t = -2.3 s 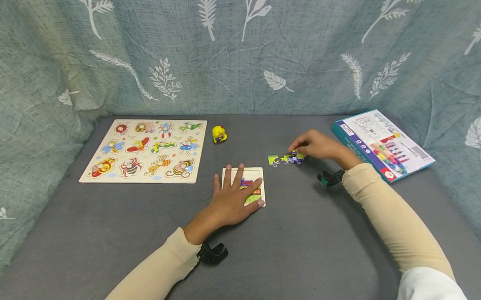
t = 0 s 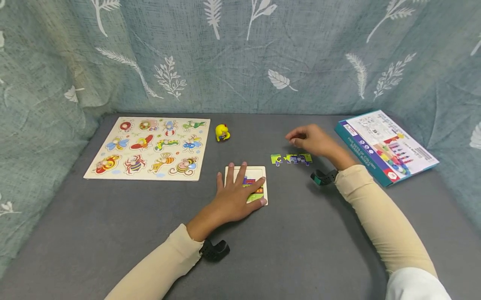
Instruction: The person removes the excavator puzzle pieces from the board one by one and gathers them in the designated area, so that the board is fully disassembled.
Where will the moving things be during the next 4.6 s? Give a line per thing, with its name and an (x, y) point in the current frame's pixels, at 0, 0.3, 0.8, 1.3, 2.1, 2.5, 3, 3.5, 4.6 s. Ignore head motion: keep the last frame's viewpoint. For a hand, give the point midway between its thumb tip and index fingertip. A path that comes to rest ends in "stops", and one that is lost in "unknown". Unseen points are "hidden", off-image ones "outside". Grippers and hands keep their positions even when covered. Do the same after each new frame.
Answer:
left hand: (255, 187) (256, 187) (252, 186) (243, 189) (239, 187) (238, 187) unknown
right hand: (279, 141) (272, 141) (260, 142) (250, 146) (237, 157) (233, 161) (226, 165) (223, 167) (220, 170)

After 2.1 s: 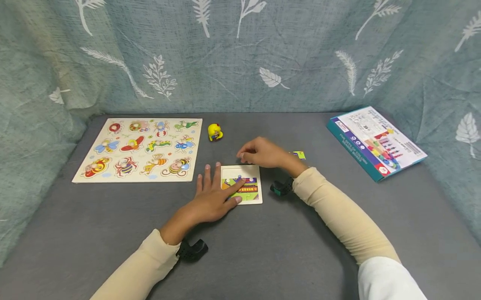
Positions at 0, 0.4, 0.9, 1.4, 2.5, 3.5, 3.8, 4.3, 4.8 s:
orange and green puzzle piece: (228, 182) (228, 182) (228, 182) (228, 182) (228, 181) (228, 181) (228, 180) (234, 176) (238, 175)
right hand: (231, 157) (226, 161) (220, 164) (217, 167) (213, 170) (216, 177) (215, 174) (221, 169) (225, 168)

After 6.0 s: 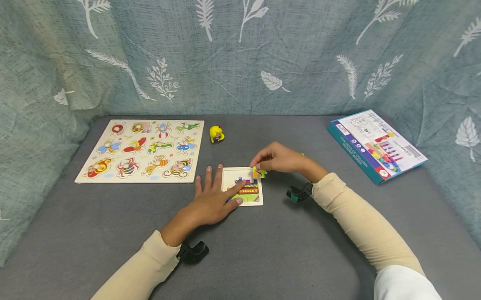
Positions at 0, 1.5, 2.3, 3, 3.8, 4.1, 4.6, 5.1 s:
orange and green puzzle piece: (259, 173) (273, 174) stops
right hand: (246, 166) (259, 167) (261, 163) (254, 160) (248, 158) (246, 158) (241, 160) (236, 164)

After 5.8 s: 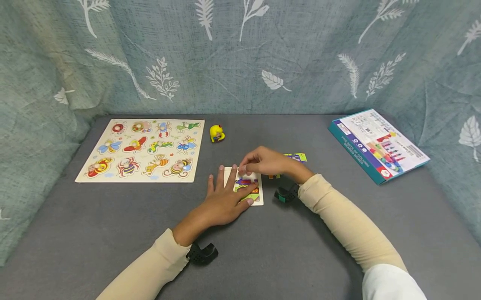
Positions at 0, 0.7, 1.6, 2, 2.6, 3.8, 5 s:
purple, red and orange puzzle piece: (243, 182) (243, 182) (242, 182) (242, 181) (242, 182) (251, 176) (277, 177)
right hand: (233, 169) (231, 168) (229, 168) (231, 172) (230, 176) (239, 167) (263, 168)

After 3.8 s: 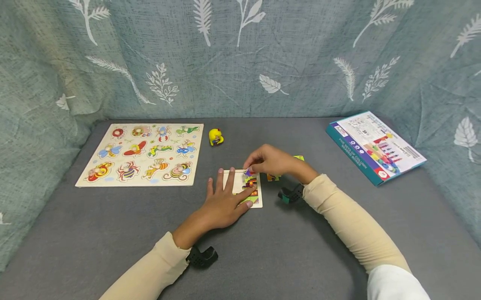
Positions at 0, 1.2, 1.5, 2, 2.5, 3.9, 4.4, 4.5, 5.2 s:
purple, red and orange puzzle piece: (250, 178) (275, 179) (280, 178) (288, 177) (289, 173) (287, 178) stops
right hand: (238, 170) (262, 170) (268, 170) (275, 168) (276, 166) (258, 162) (250, 164) (251, 164) (244, 168)

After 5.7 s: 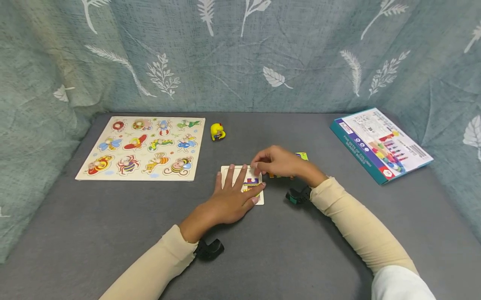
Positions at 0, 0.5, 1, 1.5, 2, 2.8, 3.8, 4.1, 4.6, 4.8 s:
purple puzzle piece with striped track: (253, 182) (253, 182) (253, 182) (252, 182) (252, 181) (256, 176) (272, 171) (279, 168) (290, 167) (293, 167)
right hand: (243, 167) (243, 168) (242, 169) (243, 175) (241, 179) (245, 172) (260, 167) (265, 163) (276, 162) (280, 163)

